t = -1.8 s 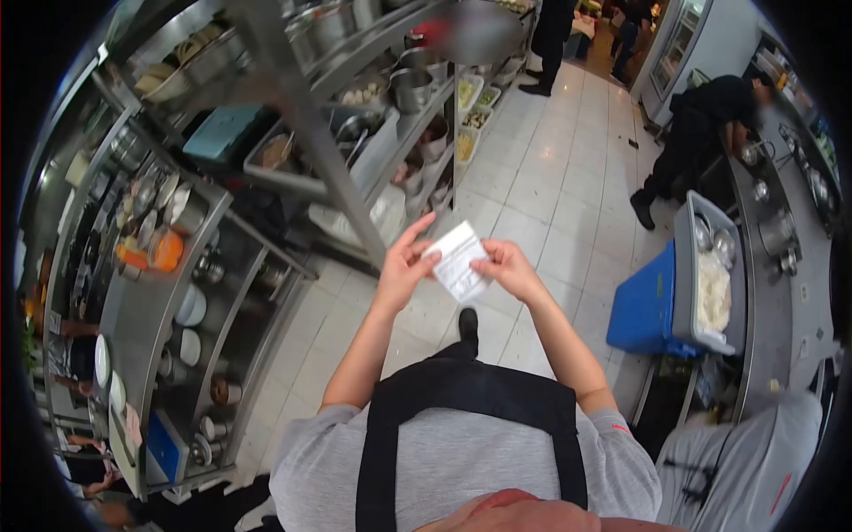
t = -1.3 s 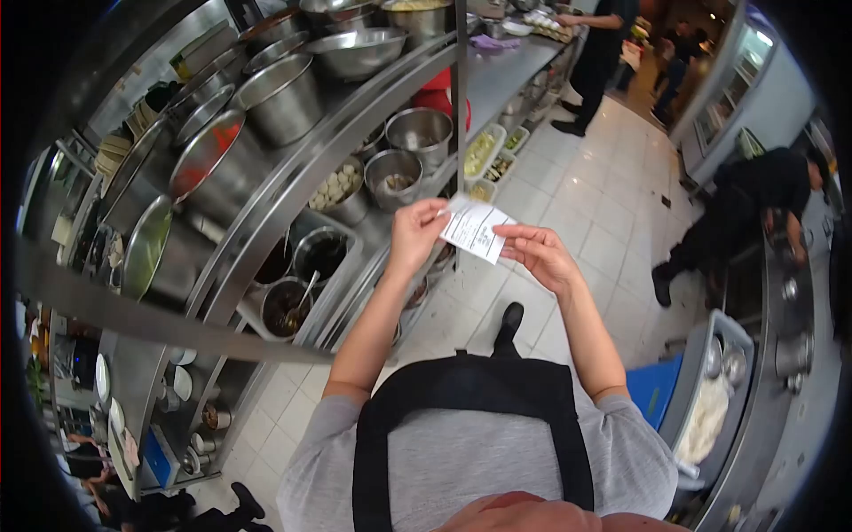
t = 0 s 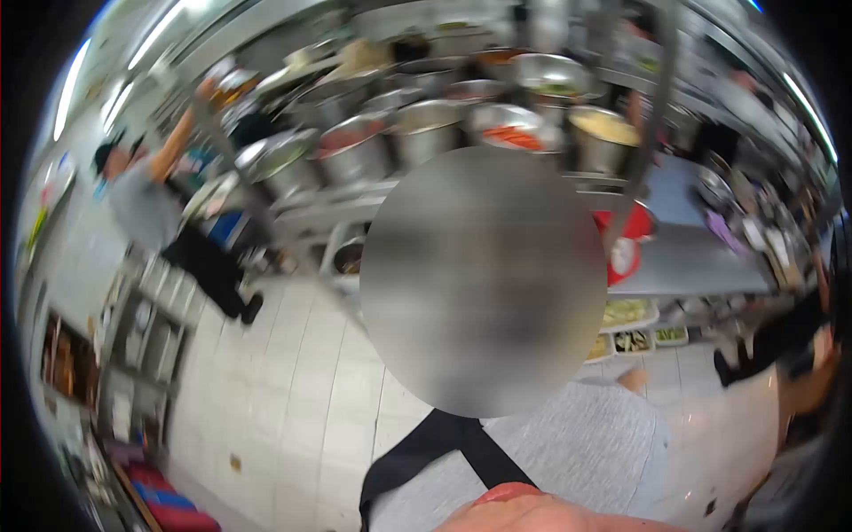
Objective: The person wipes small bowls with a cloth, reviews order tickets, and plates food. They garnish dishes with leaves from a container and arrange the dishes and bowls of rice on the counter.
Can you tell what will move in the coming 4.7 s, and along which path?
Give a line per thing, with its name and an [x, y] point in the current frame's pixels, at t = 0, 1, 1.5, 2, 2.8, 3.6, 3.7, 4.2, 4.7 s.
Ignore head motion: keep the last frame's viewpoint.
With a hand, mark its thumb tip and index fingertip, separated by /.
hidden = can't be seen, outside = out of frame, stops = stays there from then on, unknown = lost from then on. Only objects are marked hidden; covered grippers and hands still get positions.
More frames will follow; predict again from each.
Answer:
purple cloth: hidden hidden hidden [90, 443] [90, 443] [78, 430] [79, 428] [89, 443] [90, 444]
left hand: [374, 450]/[368, 449] outside [175, 494]/[176, 498] [136, 491]/[138, 496] [102, 465]/[105, 470] [94, 475]/[94, 480] [86, 459]/[85, 461] [90, 448]/[90, 450] [89, 449]/[90, 450]
right hand: [628, 351]/[629, 356] [208, 460]/[207, 464] [242, 348]/[244, 345] [169, 397]/[172, 392] [94, 433]/[95, 433] [73, 425]/[73, 426] [75, 428]/[75, 429] [84, 435]/[85, 436] [85, 443]/[86, 443]

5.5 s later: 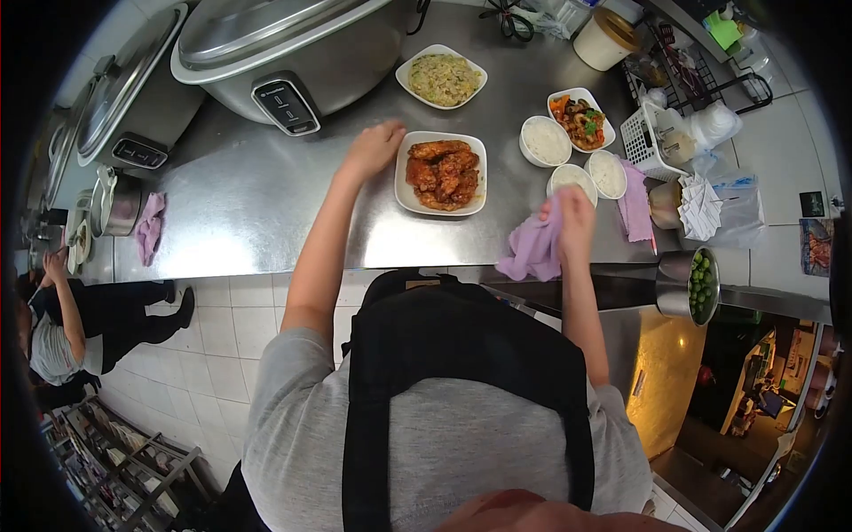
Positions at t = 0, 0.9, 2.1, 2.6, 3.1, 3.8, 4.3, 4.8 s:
purple cloth: [534, 247] [516, 225] [486, 194] [494, 174] [515, 185] stops
square white dish of glazed chicken: [441, 173] [439, 173] [414, 179] [423, 181] [442, 178] stops
clear plastic tub of green leaves: [502, 350] [502, 350] [502, 350] [502, 350] [502, 350] [502, 350] [498, 350] [397, 363]
clear round plastic lid: hidden hidden hidden hidden hidden hidden [498, 347] [404, 357]
left hand: [402, 131]/[406, 121] [395, 155]/[401, 140] [365, 182]/[374, 171] [372, 182]/[382, 175] [386, 198]/[397, 206] [361, 359]/[361, 344] [358, 357]/[358, 339] [352, 333]/[398, 339]
right hand: [554, 195]/[552, 191] [501, 186]/[489, 184] [481, 171]/[468, 174] [499, 184]/[505, 183] [490, 325]/[499, 312] [505, 361]/[501, 363] [489, 362]/[489, 366] [437, 382]/[441, 373]

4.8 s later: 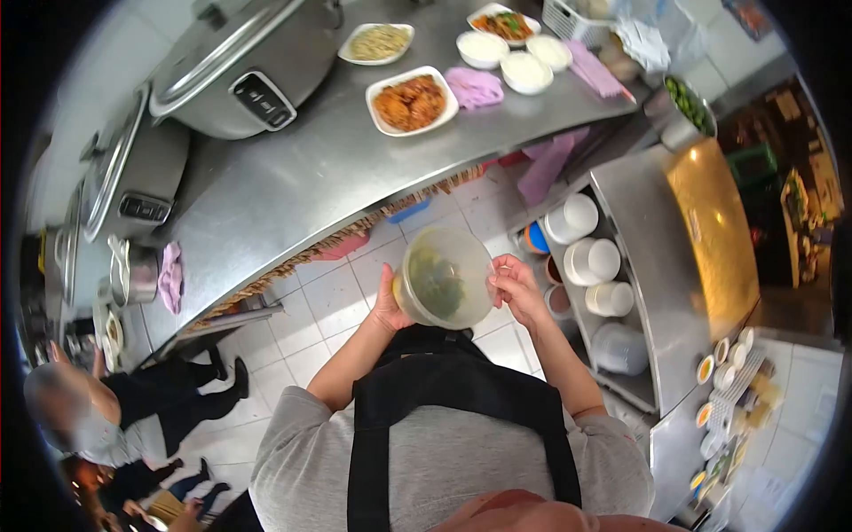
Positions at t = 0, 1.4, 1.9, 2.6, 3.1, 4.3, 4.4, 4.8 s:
clear plastic tub of green leaves: [443, 279] [290, 217] [319, 162] [336, 148] [330, 157] [257, 241] [250, 244] [258, 239]
clear round plastic lid: [449, 275] [282, 178] stops
sprig of green garnish leaves: hidden hidden [322, 97] [392, 78] [397, 76] [406, 85] stops
left hand: [385, 259]/[434, 256] [242, 249]/[270, 206] [267, 190]/[302, 151] [285, 170]/[321, 137] [279, 179]/[314, 144] [225, 279]/[246, 235] [221, 281]/[240, 236] [225, 270]/[245, 229]
right hand: [490, 275]/[490, 267] [282, 224]/[263, 221] [334, 96]/[332, 88] [398, 69]/[400, 66] [374, 59]/[376, 54] [418, 75]/[416, 71] [387, 71]/[383, 65] [300, 138]/[301, 130]

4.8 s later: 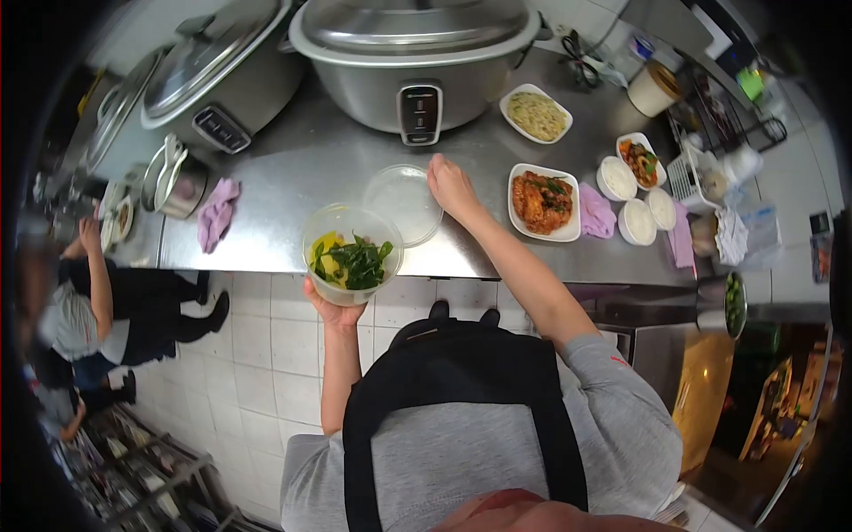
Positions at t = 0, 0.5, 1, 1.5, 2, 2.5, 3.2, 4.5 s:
clear plastic tub of green leaves: [350, 254] [417, 261] [517, 387] [495, 379] [501, 333] [483, 336] [491, 343] hidden
clear round plastic lid: [402, 206] [448, 249] [532, 398] [500, 381] [504, 332] [483, 335] [491, 342] hidden
small container with blue lid: hidden [556, 334] [556, 334] [556, 334] [556, 334] [549, 335] [547, 369] hidden
left hand: [308, 275]/[341, 236] [375, 259]/[414, 233] [501, 366]/[521, 354] [492, 347]/[499, 364] [495, 335]/[485, 322] [475, 339]/[475, 339] [483, 344]/[482, 344] [545, 322]/[553, 302]
right hand: [433, 173]/[437, 164] [465, 265]/[466, 244] [502, 417]/[548, 369] [515, 388]/[515, 385] [525, 347]/[522, 347] [551, 346]/[548, 349] [552, 376]/[555, 381] [595, 272]/[598, 260]

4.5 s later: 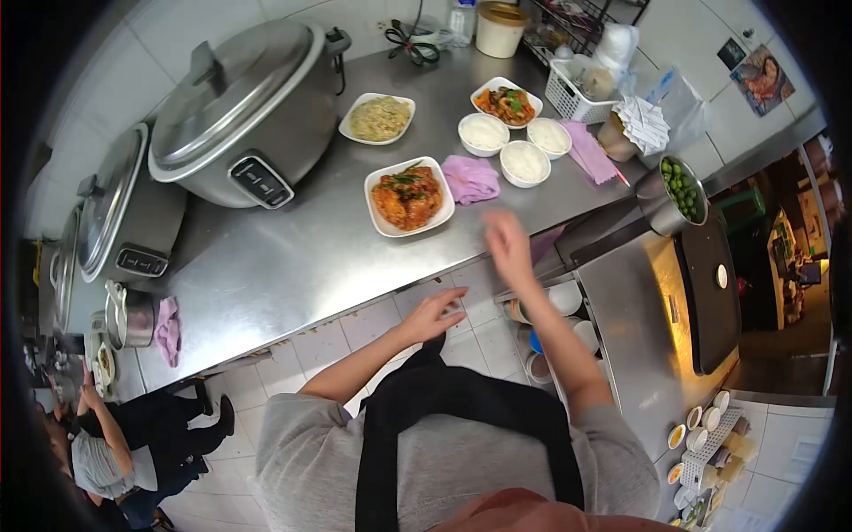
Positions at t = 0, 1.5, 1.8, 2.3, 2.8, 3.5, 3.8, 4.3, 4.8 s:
square white dish of glazed chicken: [409, 197] [372, 247] [417, 228] [605, 270] [651, 294] stops
square white dish of stir-fried vegetables: [506, 104] [503, 100] [541, 102] [661, 325] [671, 349] stops
sprig of green garnish leaves: [406, 177] [365, 233] [415, 214] [620, 257] [668, 289] stops
left hand: [461, 310]/[464, 286] [360, 291]/[340, 272] [390, 267]/[373, 242] [576, 266]/[583, 248] [633, 282]/[629, 265] [528, 174]/[516, 131] [564, 192]/[572, 157] [572, 182]/[575, 154] [548, 184]/[559, 127]
right hand: [487, 237]/[484, 224] [538, 95]/[535, 90] [582, 109]/[578, 103] [671, 355]/[672, 344] [691, 365]/[697, 365] [600, 181]/[609, 191] [600, 175]/[607, 174] [691, 331]/[701, 309] [646, 190]/[651, 162]

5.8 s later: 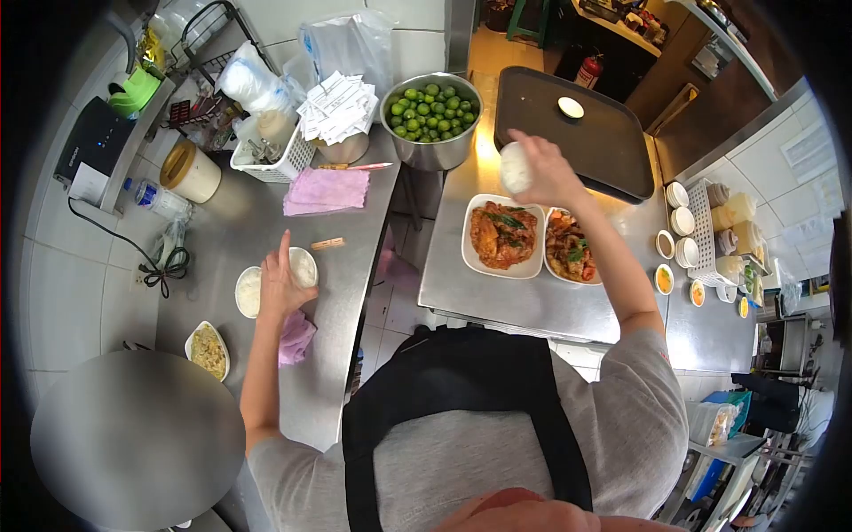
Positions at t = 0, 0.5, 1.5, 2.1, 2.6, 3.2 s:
purple cloth: [296, 338] [296, 338] [286, 347] [310, 306] [376, 276] [267, 313]
small white bowl of rice: [518, 168] [555, 179] stops
small white bowl of rice: [297, 269] [503, 163] [495, 165] stops
small white bowl of rice: [253, 291] [253, 291] [247, 303] [598, 167] [617, 204] [617, 204]
left hand: [309, 287]/[284, 231] [506, 188]/[503, 125] [302, 350]/[284, 343] [309, 307]/[303, 304] [374, 281]/[364, 274] [266, 310]/[256, 308]
right hand: [519, 196]/[514, 134] [550, 201]/[566, 150] [268, 316]/[224, 290] [582, 185]/[615, 139] [485, 122]/[528, 74] unknown

